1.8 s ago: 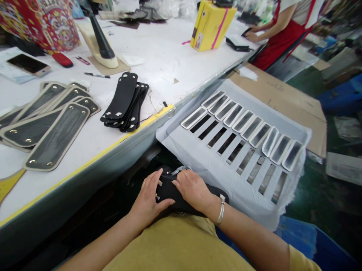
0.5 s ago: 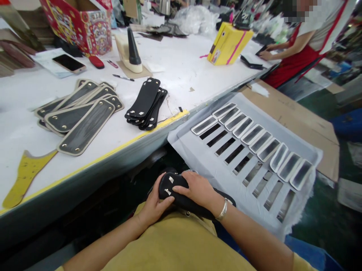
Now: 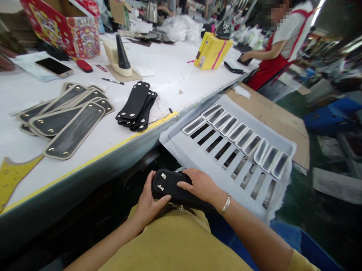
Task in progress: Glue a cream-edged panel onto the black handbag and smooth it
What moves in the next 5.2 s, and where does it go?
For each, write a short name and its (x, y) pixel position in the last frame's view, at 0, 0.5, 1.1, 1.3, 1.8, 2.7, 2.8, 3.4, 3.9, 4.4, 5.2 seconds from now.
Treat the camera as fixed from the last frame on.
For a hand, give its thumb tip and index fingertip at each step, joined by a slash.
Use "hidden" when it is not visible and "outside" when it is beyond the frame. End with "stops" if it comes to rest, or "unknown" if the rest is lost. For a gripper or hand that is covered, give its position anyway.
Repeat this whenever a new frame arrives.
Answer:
black handbag: (178, 190) (193, 194) (191, 197) (192, 196) (193, 195) (197, 200) (195, 197) (194, 198) (193, 201) (188, 198) (189, 203)
left hand: (166, 193)/(152, 171) (194, 202)/(190, 183) (196, 190)/(191, 184) (197, 182)/(188, 183) (197, 203)/(192, 180) (192, 200)/(197, 191) (191, 211)/(197, 204) (183, 215)/(191, 202) (182, 218)/(185, 200) (167, 175)/(169, 170) (171, 177)/(171, 178)
right hand: (179, 183)/(183, 176) (198, 200)/(203, 188) (199, 186)/(202, 188) (202, 183)/(203, 188) (210, 202)/(211, 190) (220, 225)/(214, 210) (215, 227)/(208, 211) (212, 224)/(207, 208) (207, 229)/(207, 209) (212, 227)/(210, 206) (232, 215)/(222, 201)

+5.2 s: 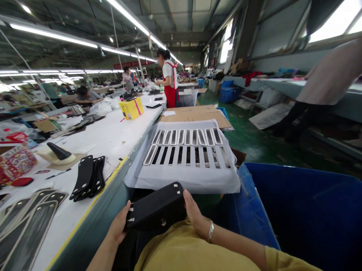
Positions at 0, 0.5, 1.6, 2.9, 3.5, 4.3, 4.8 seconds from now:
black handbag: (157, 209) (149, 214) (147, 206) (151, 202) (145, 201) (147, 203) (150, 209)
left hand: (132, 202)/(136, 203) (131, 231)/(137, 230) (132, 204)/(130, 200) (151, 198)/(148, 184) (129, 193)/(120, 189) (129, 187)/(128, 184) (144, 210)/(132, 206)
right hand: (184, 189)/(181, 187) (161, 167)/(152, 174) (146, 189)/(145, 187) (146, 180)/(141, 176) (141, 181)/(138, 177) (139, 180)/(138, 176) (154, 203)/(154, 189)

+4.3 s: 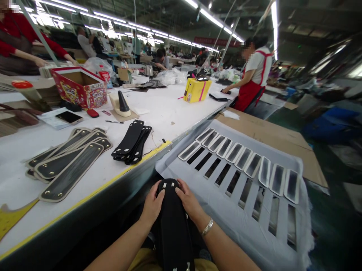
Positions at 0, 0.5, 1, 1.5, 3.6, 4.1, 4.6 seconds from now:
black handbag: (174, 226) (173, 235) (171, 229) (174, 236) (171, 223) (177, 252) (163, 238)
left hand: (164, 189)/(162, 180) (168, 237)/(157, 212) (172, 257)/(163, 220) (168, 193)/(162, 183) (174, 183)/(172, 181) (206, 193)/(204, 191) (123, 238)/(129, 226)
right hand: (177, 188)/(176, 178) (184, 240)/(187, 213) outside/(186, 236) outside/(189, 238) unknown

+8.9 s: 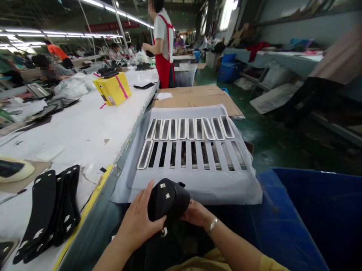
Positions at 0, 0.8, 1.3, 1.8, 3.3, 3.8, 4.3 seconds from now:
black handbag: (167, 207) hidden hidden (164, 213) outside outside outside
tan slotted template board: hidden hidden hidden hidden (151, 247) (142, 241) (134, 235)

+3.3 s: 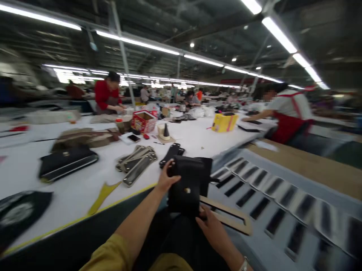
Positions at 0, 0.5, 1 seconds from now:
black handbag: (187, 186) (184, 165) (178, 184)
tan slotted template board: (225, 215) (219, 208) (213, 202)
left hand: (183, 177)/(174, 161) (187, 172)/(186, 154) (168, 177)/(168, 168)

